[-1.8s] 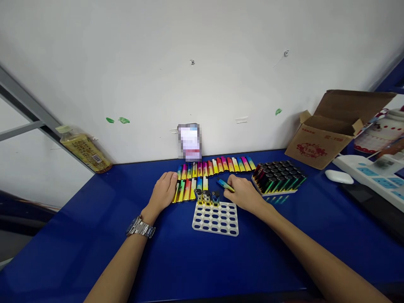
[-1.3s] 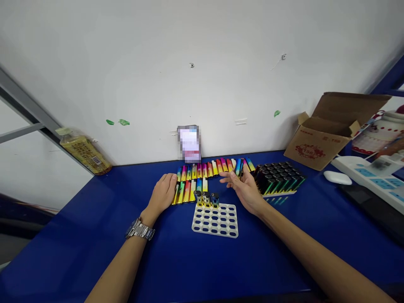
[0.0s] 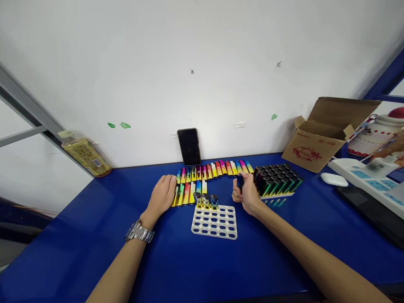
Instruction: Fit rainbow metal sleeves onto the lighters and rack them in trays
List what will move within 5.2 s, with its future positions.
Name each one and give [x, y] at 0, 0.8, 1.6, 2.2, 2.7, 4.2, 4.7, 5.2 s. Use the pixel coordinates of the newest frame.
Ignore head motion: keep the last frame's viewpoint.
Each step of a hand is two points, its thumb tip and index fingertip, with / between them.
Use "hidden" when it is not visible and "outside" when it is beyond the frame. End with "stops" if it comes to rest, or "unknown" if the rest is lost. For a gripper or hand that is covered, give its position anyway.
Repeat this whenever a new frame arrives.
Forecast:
blue and gold sleeved lighter: [240, 184] [228, 183] [223, 196] stops
silver and gold sleeved lighter: [205, 187] [205, 187] [205, 187] [205, 187] [205, 187] [231, 171] [239, 179] [240, 179]
left hand: [174, 177]/[178, 180] [207, 202]/[202, 196] [207, 204]/[203, 192] [180, 138]/[183, 145] [175, 174]/[172, 175] [187, 187]/[187, 190] stops
right hand: [241, 168]/[241, 188] [228, 176]/[229, 184] [219, 199]/[219, 195] [230, 176]/[225, 188] [226, 179]/[221, 185] [227, 173]/[227, 174] [238, 168]/[240, 183] [238, 169]/[240, 184]

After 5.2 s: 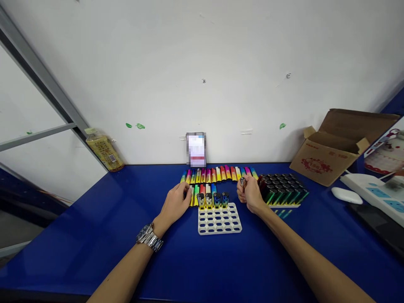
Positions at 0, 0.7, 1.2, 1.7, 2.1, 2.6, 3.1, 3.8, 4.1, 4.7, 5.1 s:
silver and gold sleeved lighter: [243, 184] [244, 184] [242, 184] [233, 193] [230, 198] stops
blue and gold sleeved lighter: [214, 189] [214, 189] [214, 189] [214, 189] [214, 189] [214, 189] [223, 185] [233, 180] [239, 179] [245, 185] [245, 186]
right hand: [242, 175]/[243, 189] [243, 175]/[244, 190] [243, 170]/[237, 182] [230, 189]/[231, 193] [231, 197]/[227, 196] [228, 179]/[218, 192] [224, 188]/[229, 190] [229, 185]/[233, 186] [233, 182]/[234, 179] [242, 172]/[243, 190] [243, 174]/[243, 191]

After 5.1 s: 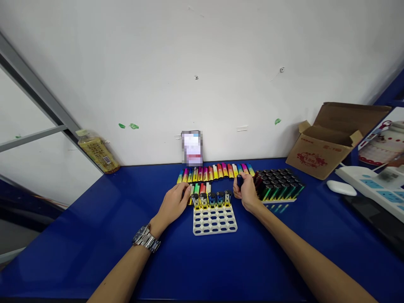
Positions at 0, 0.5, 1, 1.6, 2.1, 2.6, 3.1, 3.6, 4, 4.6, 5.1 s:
white plastic slotted tray: [215, 219] [215, 219] [215, 218] [230, 211] [237, 209] [235, 209] [235, 209] [233, 209] [227, 197] stops
blue and gold sleeved lighter: [240, 183] [239, 183] [241, 180] [256, 168] [256, 169] [223, 189] [220, 197] [219, 197] [213, 185] stops
silver and gold sleeved lighter: [208, 189] [208, 189] [208, 189] [208, 189] [208, 189] [208, 189] [208, 189] [208, 189] [204, 195] [204, 198] [201, 188]
left hand: [191, 187]/[191, 190] [189, 186]/[190, 189] [201, 205]/[196, 202] [217, 197]/[207, 202] [222, 195]/[214, 195] [209, 197]/[215, 191] [206, 197]/[216, 190] [205, 199]/[213, 197] [208, 201]/[208, 203] [205, 204]/[200, 206] [199, 192]/[197, 201]
right hand: [239, 171]/[240, 188] [240, 172]/[238, 189] [244, 166]/[235, 186] [261, 164]/[251, 167] [258, 169]/[253, 161] [219, 192]/[218, 186] [219, 199]/[215, 196] [225, 198]/[219, 182] [223, 185]/[215, 172] [224, 186]/[218, 170] [222, 188]/[219, 171]

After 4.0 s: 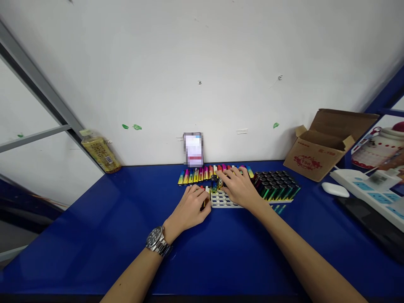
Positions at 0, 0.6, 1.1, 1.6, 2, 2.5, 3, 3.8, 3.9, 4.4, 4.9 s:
silver and gold sleeved lighter: [207, 194] [206, 198] [204, 187] [217, 187] [234, 185] [237, 188] [237, 188] [227, 184] [223, 184] stops
left hand: [209, 201]/[209, 203] [206, 203]/[201, 206] [201, 192]/[198, 201] [213, 203]/[214, 200] [198, 188]/[199, 190] [196, 185]/[196, 191] [196, 186]/[196, 192] [197, 188]/[198, 192] [197, 188]/[198, 192] [201, 192]/[197, 197] [201, 195]/[195, 201]
right hand: [224, 185]/[216, 173] [225, 187]/[219, 171] [223, 188]/[220, 172] [216, 186]/[218, 192] [230, 184]/[232, 182] [235, 179]/[237, 196] [235, 181]/[236, 195] [227, 179]/[224, 182] [224, 184]/[221, 183] [221, 187]/[218, 188] [221, 185]/[223, 186]

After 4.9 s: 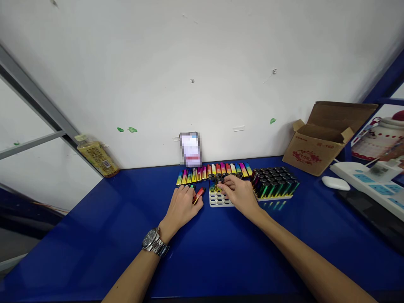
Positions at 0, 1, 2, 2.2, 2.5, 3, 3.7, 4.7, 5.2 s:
white plastic slotted tray: [226, 196] [220, 193] stops
silver and gold sleeved lighter: [219, 184] [211, 183] stops
red and gold sleeved lighter: [198, 195] [211, 189] [234, 186] [234, 186] [234, 186] [231, 183] [219, 183] stops
green and gold sleeved lighter: [189, 193] [189, 193] [189, 193] [189, 193] [189, 193] [190, 192] [191, 191] [194, 196] [206, 187]
left hand: [199, 195]/[194, 202] [202, 194]/[204, 193] [213, 204]/[213, 205] [212, 203]/[213, 205] [212, 203]/[212, 205] [205, 196]/[203, 201] [192, 191]/[188, 193] [193, 197]/[191, 201] [203, 195]/[204, 187]
right hand: [219, 184]/[220, 185] [210, 193]/[209, 196] [233, 176]/[234, 192] [233, 176]/[234, 192] [233, 176]/[234, 192] [231, 169]/[228, 184] [219, 184]/[217, 188] [220, 182]/[222, 189] [212, 191]/[209, 194]

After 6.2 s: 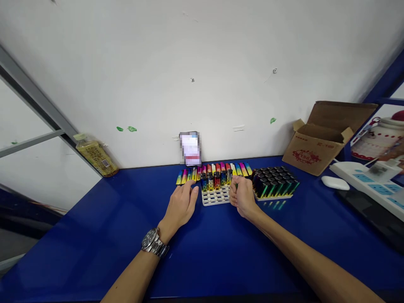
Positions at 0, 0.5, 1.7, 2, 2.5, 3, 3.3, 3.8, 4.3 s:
green and gold sleeved lighter: [235, 185] [233, 185] [226, 179] stops
silver and gold sleeved lighter: hidden hidden hidden [187, 188] [186, 190] [191, 190] [205, 192] [230, 178] [237, 183]
left hand: [195, 188]/[196, 183] [194, 187]/[194, 183] [192, 185]/[191, 183] [190, 186]/[189, 184] [187, 190]/[183, 189] [192, 190]/[192, 193] [205, 197]/[207, 185] [207, 197]/[208, 191] [200, 190]/[200, 190]
right hand: [231, 176]/[238, 190] [228, 179]/[237, 191] [224, 178]/[226, 175] [222, 180]/[227, 175] [220, 181]/[227, 186] [221, 180]/[233, 192] [211, 196]/[217, 204] [228, 176]/[220, 178] [238, 168]/[238, 191]

